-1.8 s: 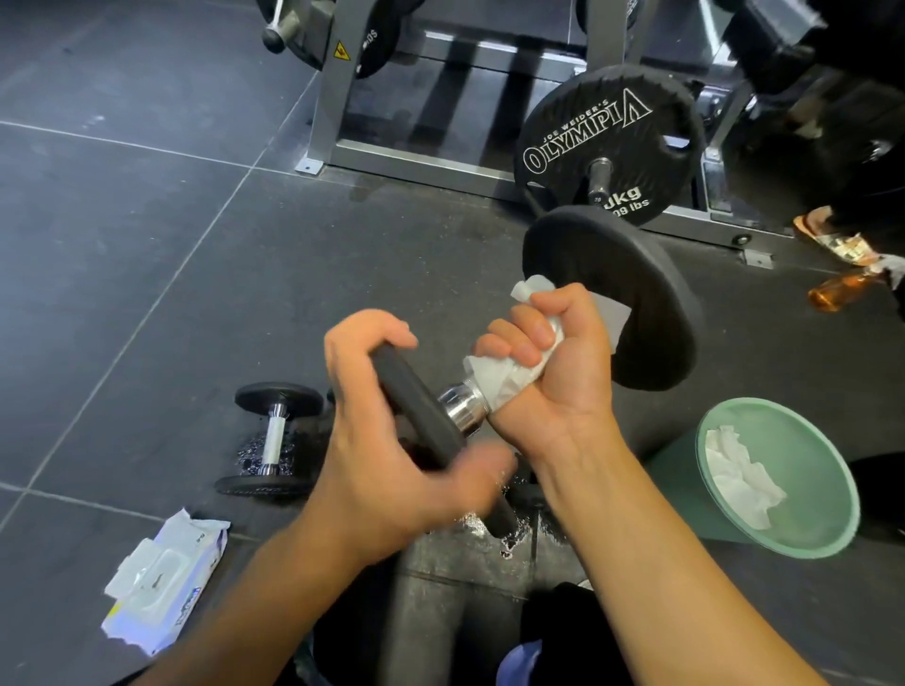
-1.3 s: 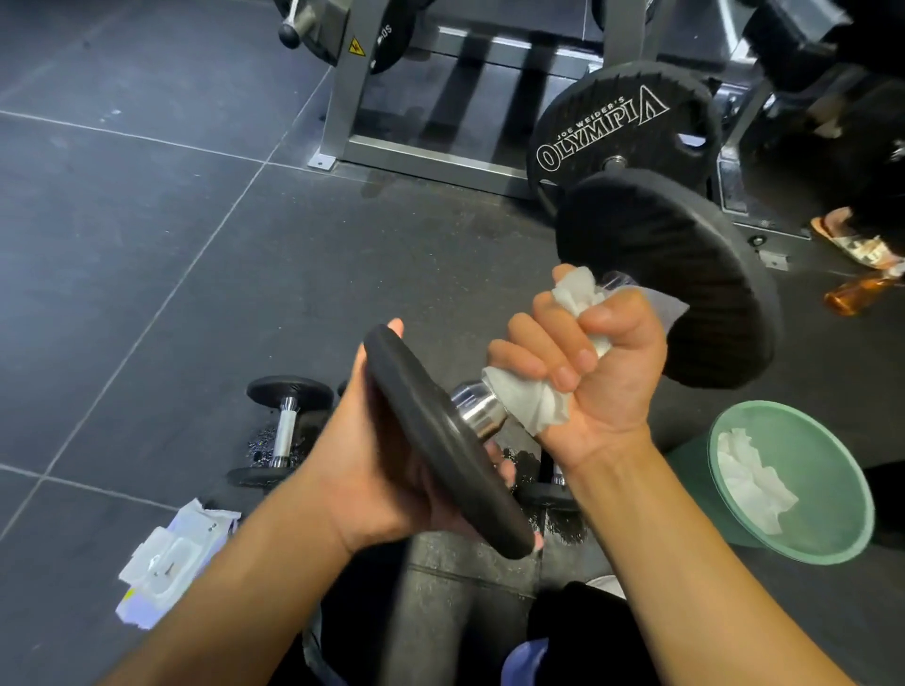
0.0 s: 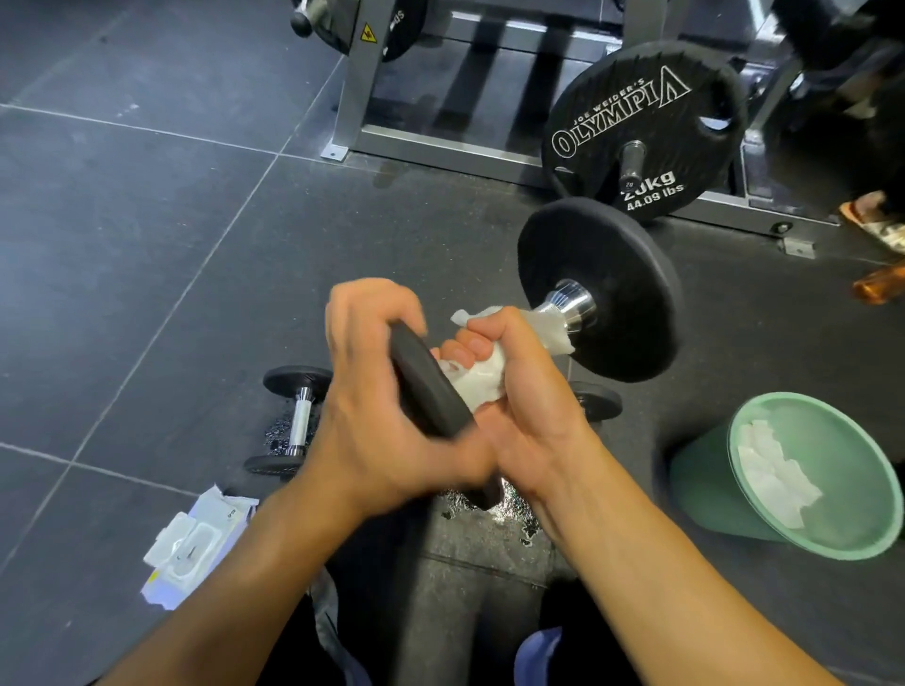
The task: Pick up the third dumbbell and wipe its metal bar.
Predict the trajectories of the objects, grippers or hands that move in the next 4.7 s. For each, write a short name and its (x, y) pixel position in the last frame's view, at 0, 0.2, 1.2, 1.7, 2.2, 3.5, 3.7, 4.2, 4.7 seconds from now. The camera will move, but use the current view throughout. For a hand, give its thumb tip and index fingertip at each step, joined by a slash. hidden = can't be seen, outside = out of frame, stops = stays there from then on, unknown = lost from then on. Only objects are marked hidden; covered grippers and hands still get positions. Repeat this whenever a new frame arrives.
black dumbbell with chrome bar: (512, 348) (509, 341) (498, 338) (496, 332) (491, 349) (540, 328) (556, 319) (554, 317) (567, 323)
white wet wipe: (492, 362) (488, 359) (477, 352) (465, 360) (478, 355) (537, 333) (548, 330) (547, 337) (564, 336)
left hand: (502, 397)/(437, 327) (375, 291)/(470, 355) unknown
right hand: (457, 319)/(490, 343) (457, 316)/(490, 343) (448, 314)/(485, 341) (441, 312)/(477, 343) (445, 309)/(482, 343) (528, 280)/(551, 306) (549, 272)/(571, 297) (549, 273)/(574, 303) (570, 269)/(592, 295)

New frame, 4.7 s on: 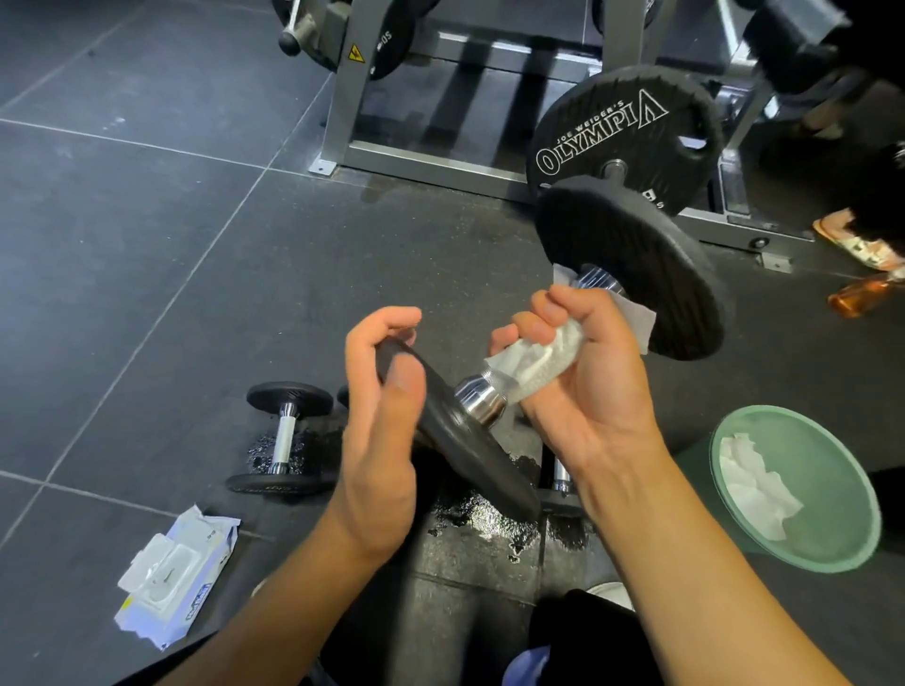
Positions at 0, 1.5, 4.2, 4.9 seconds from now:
black dumbbell with chrome bar: (542, 345) (520, 350) (470, 359) (478, 354)
white wet wipe: (540, 356) (528, 355) (482, 352) (484, 356)
left hand: (417, 354)/(428, 324) (410, 355)/(403, 365) (309, 331)/(333, 362) (366, 361)/(395, 377)
right hand: (546, 291)/(567, 317) (529, 290)/(546, 311) (493, 342)/(482, 299) (494, 357)/(491, 301)

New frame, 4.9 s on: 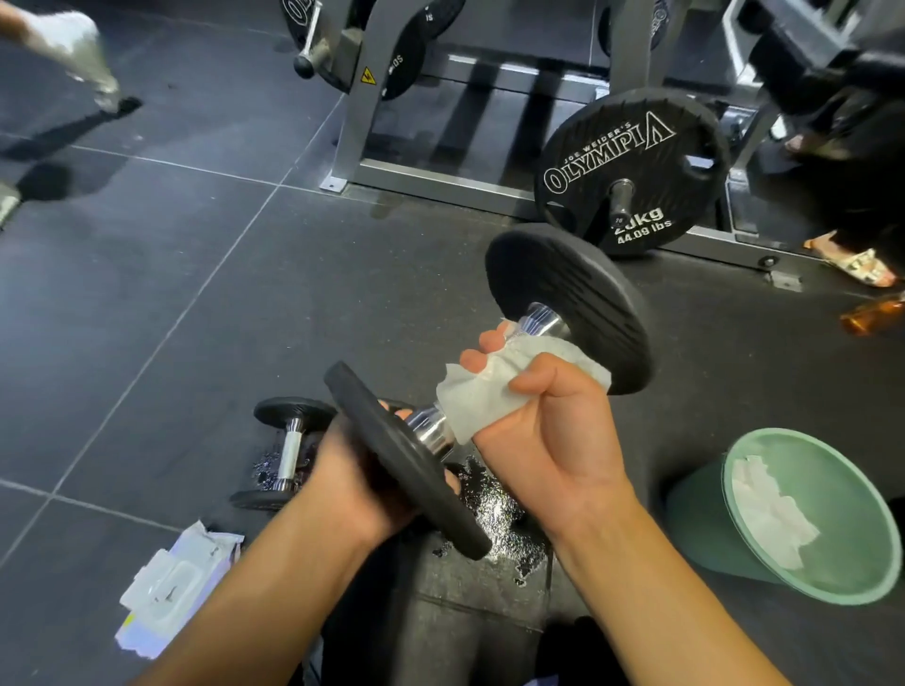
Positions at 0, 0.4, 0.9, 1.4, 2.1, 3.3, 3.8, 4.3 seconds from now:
black dumbbell with chrome bar: (488, 379) (473, 392) (474, 386) (472, 385) (460, 377) (455, 387) (463, 376) (521, 360)
white wet wipe: (495, 382) (469, 392) (468, 396) (465, 391) (458, 383) (452, 390) (462, 378) (524, 360)
left hand: (376, 384)/(405, 402) (325, 355)/(347, 389) (347, 357)/(340, 390) (343, 352)/(351, 392) (394, 392)/(418, 388) (353, 361)/(367, 402) (376, 380)/(375, 392) (354, 345)/(369, 309)
right hand: (505, 384)/(502, 327) (475, 407)/(485, 359) (481, 409)/(496, 352) (485, 405)/(490, 352) (489, 393)/(469, 336) (464, 396)/(454, 364) (488, 378)/(472, 353) (515, 360)/(522, 338)

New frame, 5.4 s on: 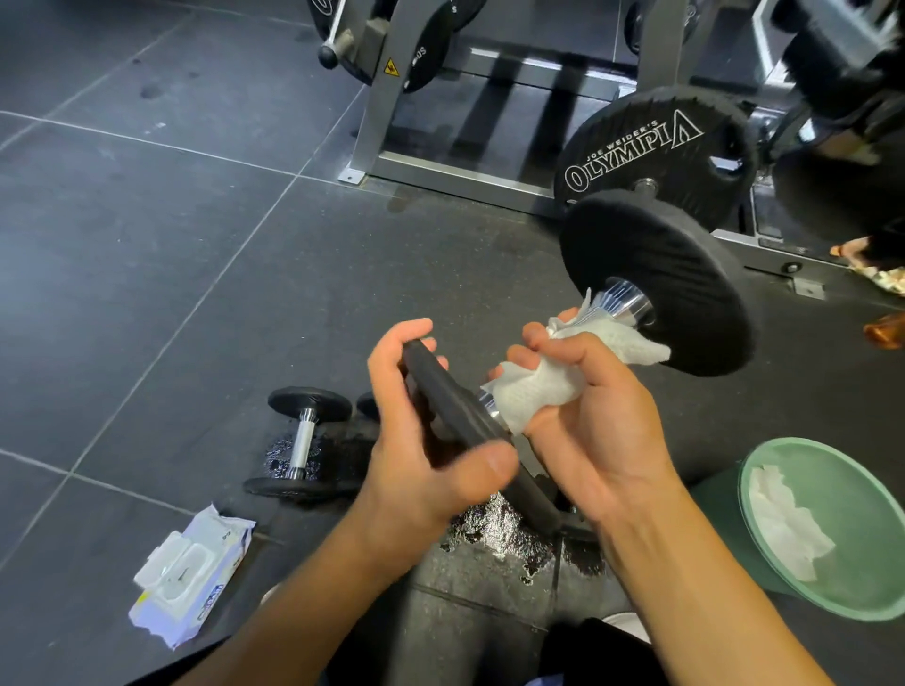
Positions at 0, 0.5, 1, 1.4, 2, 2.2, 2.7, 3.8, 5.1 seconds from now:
black dumbbell with chrome bar: (560, 359) (570, 371) (581, 381) (570, 368) (538, 342) (536, 338) (531, 332) (518, 324) (524, 326)
white wet wipe: (563, 365) (574, 377) (583, 379) (570, 357) (582, 374) (557, 360) (524, 394) (511, 384) (493, 397)
left hand: (506, 454)/(440, 319) (483, 434)/(506, 396) (495, 458)/(493, 427) (491, 453)/(492, 412) (465, 428)/(473, 402) (464, 414)/(466, 401) (458, 408)/(456, 378) (432, 400)/(442, 363) (434, 407)/(449, 382)
right hand: (528, 344)/(537, 315) (577, 316)/(578, 323) (560, 296)/(570, 337) (573, 305)/(552, 312) (601, 319)/(574, 332) (542, 413)/(517, 394) (477, 409)/(497, 378) (459, 401)/(478, 391) (461, 407)/(486, 383)

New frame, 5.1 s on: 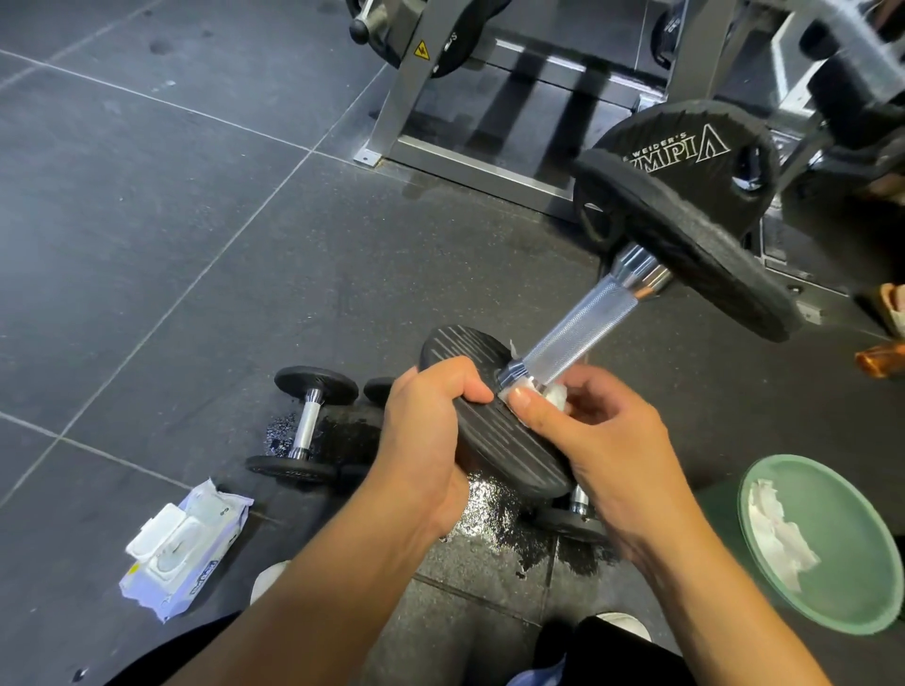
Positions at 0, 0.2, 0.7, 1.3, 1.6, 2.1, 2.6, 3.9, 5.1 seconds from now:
black dumbbell with chrome bar: (583, 325) (581, 329) (582, 343) (596, 366) (591, 370) (603, 379) (588, 376) (545, 378) (549, 384)
white wet wipe: (546, 393) (546, 400) (630, 336) (642, 341) (602, 355) (604, 375) (594, 379) (583, 342) (483, 407)
left hand: (494, 399)/(492, 374) (488, 397)/(485, 369) (499, 405)/(485, 381) (519, 423)/(508, 395) (517, 427)/(509, 393) (523, 428)/(508, 404) (514, 431)/(496, 402) (492, 422)/(477, 403) (486, 427)/(478, 396)
right hand: (516, 401)/(536, 379) (542, 407)/(553, 379) (637, 342)/(647, 316) (621, 309)/(611, 321) (555, 350)/(533, 354) (574, 339)/(562, 335) (597, 299)/(580, 310) (583, 371)/(575, 352) (506, 426)/(469, 401)

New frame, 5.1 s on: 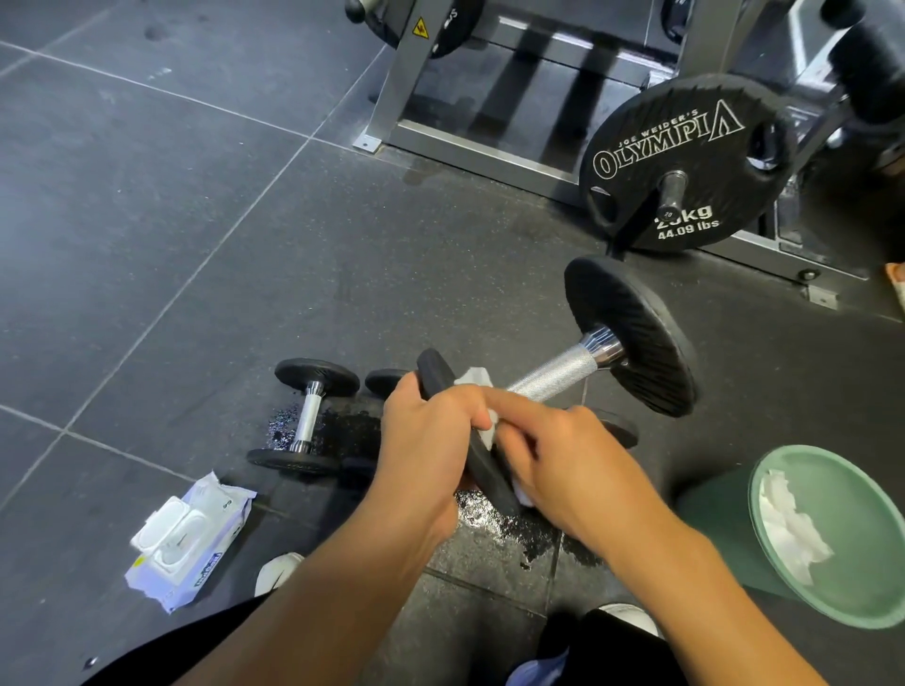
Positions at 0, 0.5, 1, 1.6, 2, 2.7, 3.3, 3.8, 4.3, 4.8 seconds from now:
black dumbbell with chrome bar: (550, 378) (541, 378) (531, 376) (522, 367) (519, 367) (514, 365) (517, 362) (508, 367) (514, 371) (534, 382)
white wet wipe: (481, 402) (586, 336) (549, 340) (525, 355) (559, 317) (500, 366) (490, 397) (548, 336) (560, 326) (558, 322)
left hand: (484, 423)/(476, 390) (487, 419)/(467, 394) (475, 418)/(464, 393) (467, 410)/(455, 388) (459, 412)/(451, 389) (460, 412)/(455, 390) (458, 410)/(464, 390) (456, 408)/(449, 388) (469, 420)/(463, 401) (484, 435)/(482, 416)
right hand: (504, 422)/(466, 395) (617, 342)/(600, 300) (577, 383)/(557, 333) (539, 411)/(513, 335) (583, 369)/(568, 319) (528, 418)/(507, 354) (513, 438)/(472, 383) (538, 374)/(554, 331) (530, 372)/(559, 310) (543, 356)/(543, 308)

